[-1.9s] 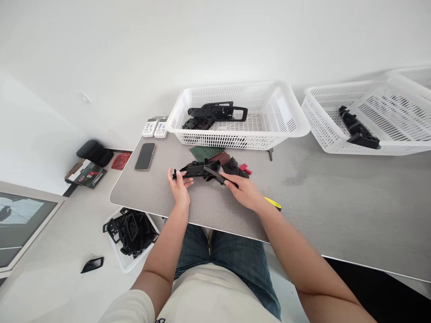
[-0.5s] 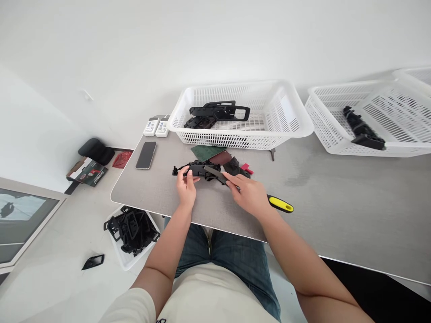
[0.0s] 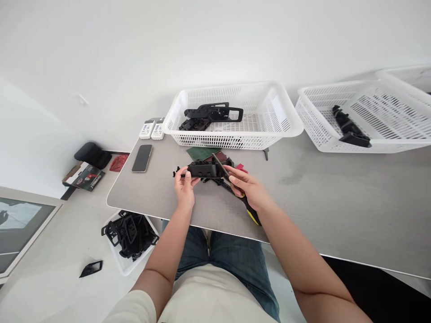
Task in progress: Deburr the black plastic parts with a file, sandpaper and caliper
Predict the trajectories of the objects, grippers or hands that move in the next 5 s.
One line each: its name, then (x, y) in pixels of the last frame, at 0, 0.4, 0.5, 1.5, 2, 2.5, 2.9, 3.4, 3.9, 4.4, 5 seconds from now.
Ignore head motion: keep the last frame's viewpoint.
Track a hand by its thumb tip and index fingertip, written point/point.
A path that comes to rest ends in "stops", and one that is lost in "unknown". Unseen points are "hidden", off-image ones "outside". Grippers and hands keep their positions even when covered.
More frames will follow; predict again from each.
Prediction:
black plastic molded part: (201, 170) (204, 169) (204, 170) (199, 170) (189, 168) (188, 169) (202, 171) (204, 172) (188, 169) (185, 170) (197, 167)
file with yellow and black handle: (235, 187) (235, 186) (234, 187) (232, 187) (227, 191) (226, 191) (235, 186) (233, 188) (234, 188) (244, 191) (234, 186)
left hand: (188, 172)/(187, 168) (200, 175)/(190, 164) (203, 177)/(190, 163) (202, 172)/(186, 162) (194, 172)/(175, 165) (193, 171)/(173, 165) (199, 172)/(190, 163) (210, 175)/(187, 162) (199, 172)/(173, 164) (197, 171)/(170, 166) (197, 171)/(182, 161)
right hand: (228, 176)/(222, 166) (228, 177)/(220, 168) (227, 177)/(219, 169) (223, 180)/(215, 170) (220, 186)/(211, 179) (219, 187)/(211, 180) (227, 175)/(220, 166) (224, 177)/(218, 167) (224, 183)/(216, 173) (228, 186)/(218, 177) (227, 178)/(219, 167)

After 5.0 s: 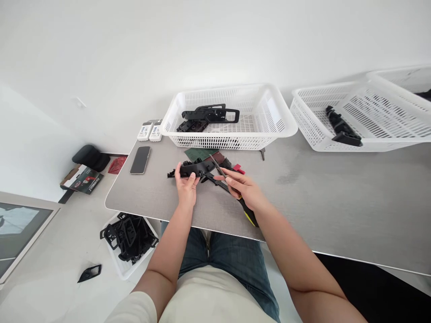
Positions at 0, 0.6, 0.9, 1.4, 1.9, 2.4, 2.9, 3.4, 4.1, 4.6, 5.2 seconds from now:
black plastic molded part: (195, 169) (201, 171) (200, 171) (193, 168) (182, 169) (186, 169) (202, 172) (195, 173) (191, 169) (186, 168) (186, 169)
file with yellow and black handle: (232, 187) (227, 191) (224, 191) (227, 194) (224, 198) (224, 199) (228, 191) (224, 200) (233, 194) (229, 194) (228, 191)
left hand: (195, 172)/(180, 162) (204, 175)/(186, 162) (206, 176)/(186, 163) (195, 173)/(181, 163) (191, 173)/(171, 165) (190, 173)/(179, 163) (201, 174)/(194, 165) (192, 171)/(178, 165) (193, 171)/(188, 170) (189, 171)/(184, 169) (189, 171)/(184, 170)
right hand: (224, 179)/(216, 168) (218, 181)/(211, 171) (215, 183)/(209, 173) (217, 185)/(209, 174) (212, 190)/(204, 181) (212, 191)/(204, 182) (220, 179)/(213, 170) (211, 187)/(204, 179) (220, 189)/(211, 179) stops

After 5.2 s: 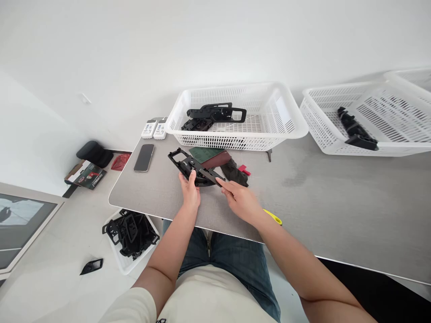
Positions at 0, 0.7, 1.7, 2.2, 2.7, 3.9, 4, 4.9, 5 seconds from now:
black plastic molded part: (190, 168) (204, 171) (192, 168) (190, 168) (189, 169) (199, 170) stops
file with yellow and black handle: (233, 192) (233, 195) (237, 194) (235, 192) (240, 195) (244, 186) (261, 186) (267, 182) (267, 182)
left hand: (194, 171)/(188, 169) (202, 173)/(196, 167) (196, 171)/(184, 170) (195, 171)/(182, 171) (195, 171)/(181, 171) (198, 171)/(190, 168) stops
right hand: (223, 190)/(213, 179) (223, 182)/(217, 173) (224, 189)/(215, 178) (225, 189)/(215, 178) (226, 189)/(217, 178) (236, 178)/(231, 167) (250, 176)/(246, 164) (234, 175)/(232, 169) (221, 182)/(221, 176)

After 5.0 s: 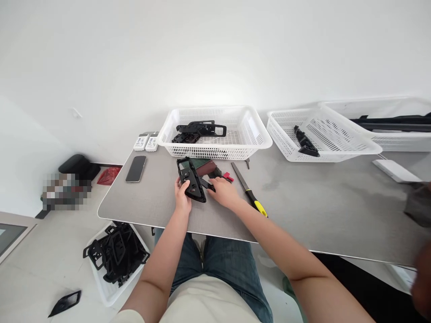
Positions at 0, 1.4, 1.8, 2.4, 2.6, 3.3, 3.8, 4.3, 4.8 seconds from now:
black plastic molded part: (191, 179) (183, 179) (188, 166) (177, 164) (181, 166) (192, 167) (195, 167) (198, 170) (205, 176)
maroon sandpaper sheet: (207, 168) (207, 161) (210, 169) (211, 190) (218, 175) (207, 179) (209, 183) (212, 182) (224, 176)
dark worn sandpaper piece: (216, 174) (218, 178) (213, 190) (205, 191) (210, 175) (224, 170) stops
left hand: (188, 180)/(181, 177) (182, 180)/(173, 177) (199, 169)/(187, 158) (187, 168)/(172, 160) (186, 168)/(171, 161) (200, 174)/(190, 160) (200, 177)/(193, 161) (200, 175)/(195, 162) (200, 175)/(199, 164)
right hand: (209, 189)/(209, 184) (215, 164)/(210, 163) (218, 170)/(214, 160) (209, 189)/(206, 182) (218, 179)/(217, 173) (208, 184)/(210, 167) (209, 181)/(211, 174) (211, 180)/(213, 176) (220, 171)/(218, 170)

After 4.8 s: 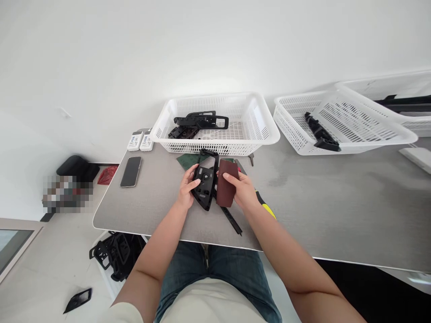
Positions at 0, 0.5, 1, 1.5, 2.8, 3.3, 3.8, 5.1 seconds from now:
black plastic molded part: (205, 179) (205, 195) (200, 206) (201, 208) (201, 210) (205, 210) (202, 211) (200, 212)
maroon sandpaper sheet: (227, 183) (222, 190) (214, 197) (224, 200) (221, 194) (223, 191) (220, 196) (224, 197)
left hand: (199, 179)/(197, 165) (205, 179)/(200, 170) (204, 178)/(192, 179) (206, 180)/(195, 178) (208, 182)/(198, 177) (212, 190)/(203, 177) (206, 177)/(195, 182) (208, 181)/(198, 182)
right hand: (222, 174)/(219, 172) (217, 179)/(215, 178) (207, 188)/(205, 186) (211, 187)/(216, 195) (215, 178)/(212, 180) (214, 176)/(212, 180) (211, 180)/(211, 184) (213, 183)/(214, 187)

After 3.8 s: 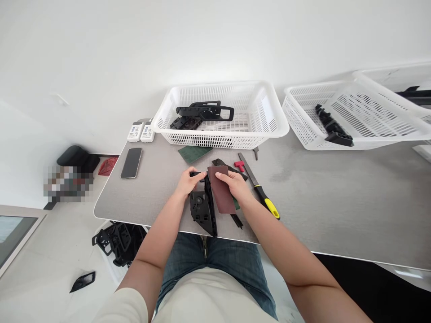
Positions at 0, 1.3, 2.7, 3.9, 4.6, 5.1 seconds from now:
maroon sandpaper sheet: (222, 189) (225, 190) (226, 170) (230, 157) (232, 159) (231, 163)
left hand: (208, 170)/(196, 175) (210, 174)/(200, 175) (206, 174)/(205, 178) (210, 177)/(211, 178) (209, 178)/(211, 177) (207, 171)/(203, 181)
right hand: (214, 173)/(213, 177) (215, 176)/(216, 180) (217, 174)/(212, 181) (220, 170)/(211, 176) (219, 169)/(212, 174) (223, 167)/(213, 171)

